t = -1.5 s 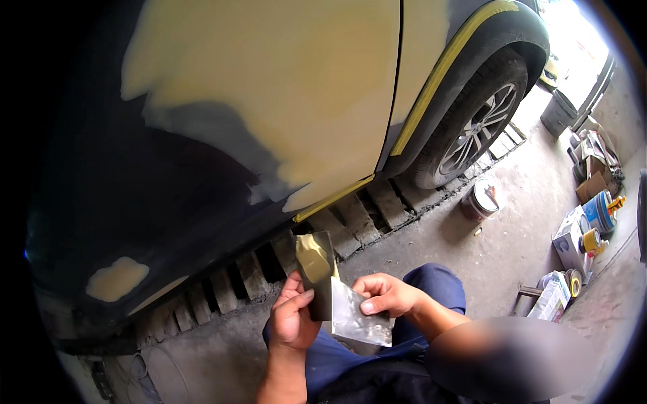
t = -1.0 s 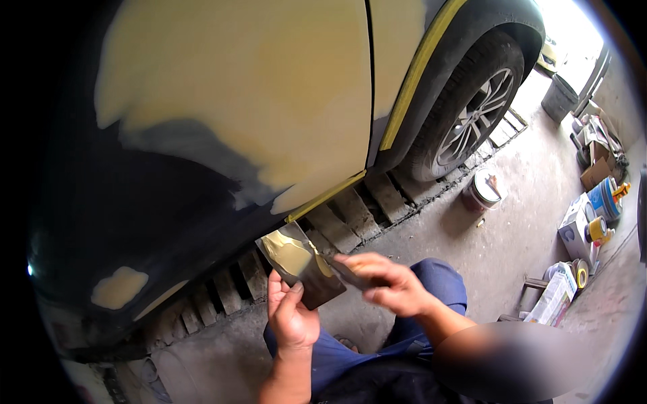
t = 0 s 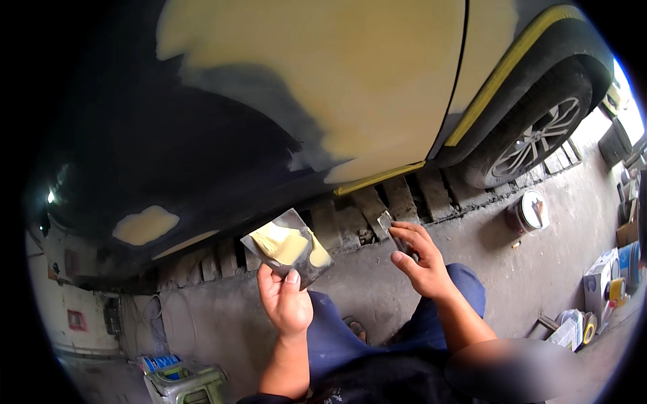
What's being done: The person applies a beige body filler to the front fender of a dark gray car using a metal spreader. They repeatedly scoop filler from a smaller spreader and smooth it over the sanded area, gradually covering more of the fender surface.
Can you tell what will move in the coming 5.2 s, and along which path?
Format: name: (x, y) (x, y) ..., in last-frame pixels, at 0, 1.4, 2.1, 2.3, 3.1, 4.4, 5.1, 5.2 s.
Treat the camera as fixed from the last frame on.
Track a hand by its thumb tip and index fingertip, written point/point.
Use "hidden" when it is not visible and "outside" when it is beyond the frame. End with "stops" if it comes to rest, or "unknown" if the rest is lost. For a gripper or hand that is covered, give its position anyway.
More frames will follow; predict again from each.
wide metal spreader with a mound of beige filler: (288, 248) (192, 220) (187, 215) (192, 216) (206, 231) (214, 235) (221, 238) (232, 233)
small bare metal spreader: (398, 237) (345, 218) (324, 207) (316, 193) (328, 181) (337, 174) (343, 189) (325, 202)
left hand: (293, 277)/(278, 250) (193, 228)/(195, 204) (190, 223)/(190, 200) (194, 225)/(193, 198) (205, 237)/(208, 217) (210, 244)/(213, 221) (217, 249)/(218, 223) (224, 249)/(225, 220)
right hand: (393, 257)/(392, 231) (365, 202)/(344, 196) (342, 188)/(336, 183) (308, 202)/(325, 187) (315, 195)/(339, 179) (334, 203)/(328, 176) (333, 214)/(334, 190) (315, 233)/(321, 208)

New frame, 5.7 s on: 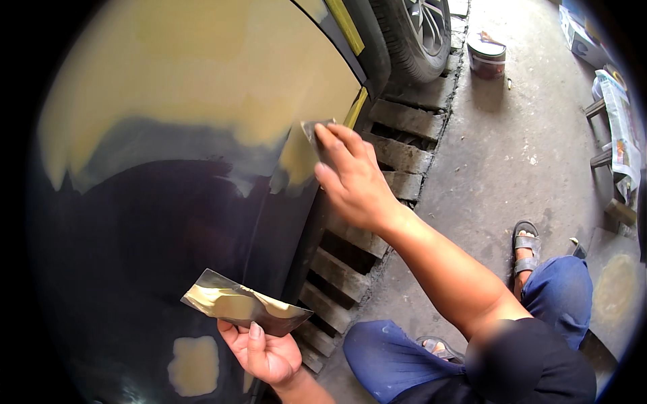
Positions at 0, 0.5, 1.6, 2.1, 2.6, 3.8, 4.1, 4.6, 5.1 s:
wide metal spreader with a mound of beige filler: (245, 305) (251, 312) (249, 317) (249, 314) (254, 316) (248, 258) (205, 284) (192, 297) (192, 299)
small bare metal spreader: (320, 142) (300, 185) (316, 183) (298, 211) (303, 223) (318, 271) (353, 215) (315, 181) (321, 185)
left hand: (259, 332)/(226, 300) (260, 335)/(232, 305) (260, 341)/(233, 311) (259, 340)/(234, 308) (262, 339)/(239, 309) (272, 293)/(243, 266) (217, 311)/(188, 290) (201, 319)/(177, 300) (200, 320)/(175, 299)
right hand: (322, 176)/(321, 136) (310, 217)/(301, 180) (316, 208)/(320, 172) (304, 234)/(305, 195) (310, 243)/(308, 207) (347, 295)/(326, 281) (352, 212)/(341, 181) (312, 201)/(322, 173) (321, 200)/(328, 173)

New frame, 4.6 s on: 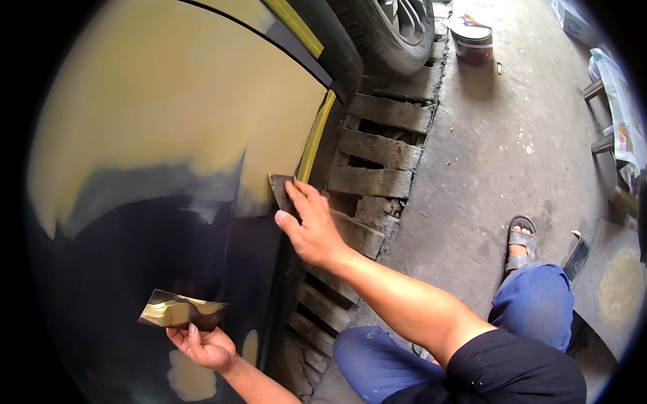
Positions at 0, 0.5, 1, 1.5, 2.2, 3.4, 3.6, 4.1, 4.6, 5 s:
wide metal spreader with a mound of beige filler: (182, 311) (183, 313) (183, 311) (184, 311) (204, 305) (217, 314) (221, 322) (231, 293) (275, 281) (222, 279)
small bare metal spreader: (285, 195) (291, 199) (280, 204) (278, 208) (294, 192) (300, 170) (275, 204) (277, 299) (341, 317) (346, 257)
left hand: (191, 330)/(169, 314) (191, 331)/(168, 314) (191, 330)/(168, 312) (191, 329)/(169, 311) (213, 328)/(188, 302) (224, 338)/(199, 313) (229, 343)/(205, 320) (240, 320)/(219, 294) (269, 308)/(260, 274) (242, 311)/(211, 281)
right hand: (282, 216)/(292, 185) (290, 214)/(298, 185) (275, 225)/(286, 199) (272, 230)/(284, 199) (302, 222)/(299, 183) (298, 198)/(306, 162) (274, 224)/(282, 187) (311, 311)/(278, 286) (342, 303)/(323, 292) (346, 250)/(336, 229)

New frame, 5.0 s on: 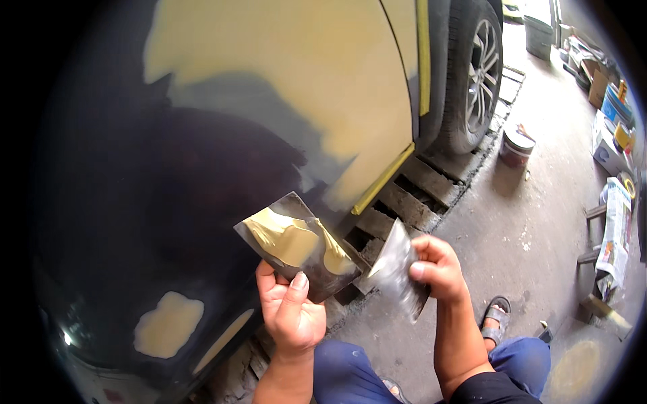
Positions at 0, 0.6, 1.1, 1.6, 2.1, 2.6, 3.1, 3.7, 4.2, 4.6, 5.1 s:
wide metal spreader with a mound of beige filler: (298, 247) (358, 261) (324, 297) (281, 237) (150, 243) (144, 242) (143, 238) (144, 237) (145, 236) (145, 237) (148, 246)
small bare metal spreader: (400, 271) (373, 283) (325, 287) (314, 201) (281, 59) (181, 72) (183, 73) (190, 80) (169, 82) (221, 114) (203, 126)
left hand: (304, 284)/(283, 245) (335, 303)/(338, 280) (289, 284)/(298, 285) (288, 275)/(274, 253) (161, 275)/(148, 256) (150, 267)/(136, 249) (148, 265)/(136, 246) (148, 263)/(136, 244) (148, 263)/(137, 244) (151, 261)/(140, 243) (154, 274)/(143, 251)
right hand: (406, 264)/(398, 247) (380, 280)/(377, 252) (373, 304)/(316, 301) (348, 255)/(309, 224) (315, 116)/(263, 64) (215, 96)/(168, 83) (219, 97)/(171, 85) (225, 101)/(177, 92) (213, 103)/(161, 93) (262, 168)/(200, 133) (247, 164)/(194, 134)

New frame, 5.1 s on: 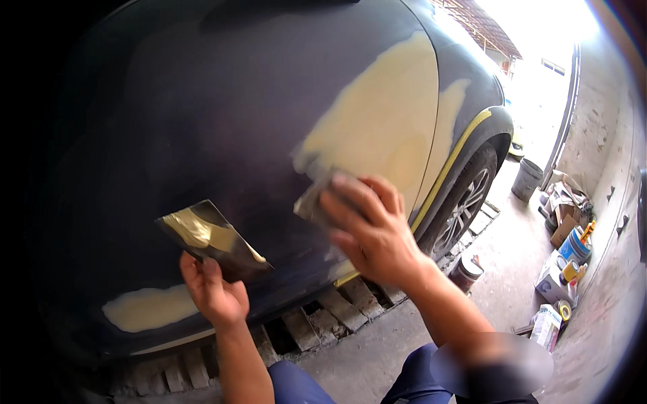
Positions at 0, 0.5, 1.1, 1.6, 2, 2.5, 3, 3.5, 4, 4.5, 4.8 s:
wide metal spreader with a mound of beige filler: (214, 240) (220, 236) (272, 259) (346, 283) (320, 301) (314, 274) (212, 224) stops
small bare metal spreader: (327, 201) (340, 187) (397, 276) (373, 300) (352, 291) (356, 265) (369, 149) (341, 141) (340, 148) (367, 131) (358, 90)
left hand: (212, 265)/(203, 240) (216, 257)/(207, 232) (269, 289)/(259, 265) (321, 311)/(321, 290) (304, 305)/(310, 290) (305, 295)/(298, 270) (206, 246)/(196, 221) stops
right hand: (338, 237)/(324, 205) (349, 218)/(332, 187) (392, 294)/(386, 271) (372, 297)/(370, 280) (386, 307)/(359, 299) (364, 301)/(354, 278) (372, 186)/(363, 146) (348, 173)/(332, 138) (349, 179)/(331, 145) (367, 157)/(355, 121) (366, 124)/(355, 89)

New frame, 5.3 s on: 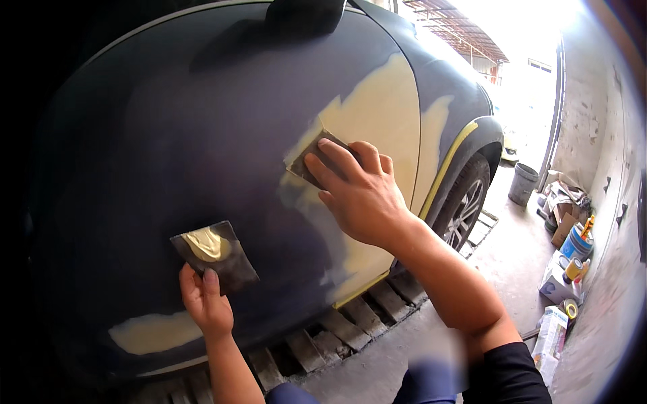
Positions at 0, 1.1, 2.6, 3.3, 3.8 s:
wide metal spreader with a mound of beige filler: (214, 257) (217, 260) (218, 266) (298, 254) (296, 251)
small bare metal spreader: (320, 160) (315, 140) (354, 148) (371, 241) (389, 159)
left hand: (209, 273)/(201, 252) (209, 274)/(202, 252) (209, 280)/(203, 258) (289, 273)/(278, 250) (285, 257)/(276, 231)
right hand: (329, 191)/(314, 158) (327, 170)/(318, 132) (359, 178)/(354, 138) (396, 281)/(381, 229) (400, 194)/(389, 149)

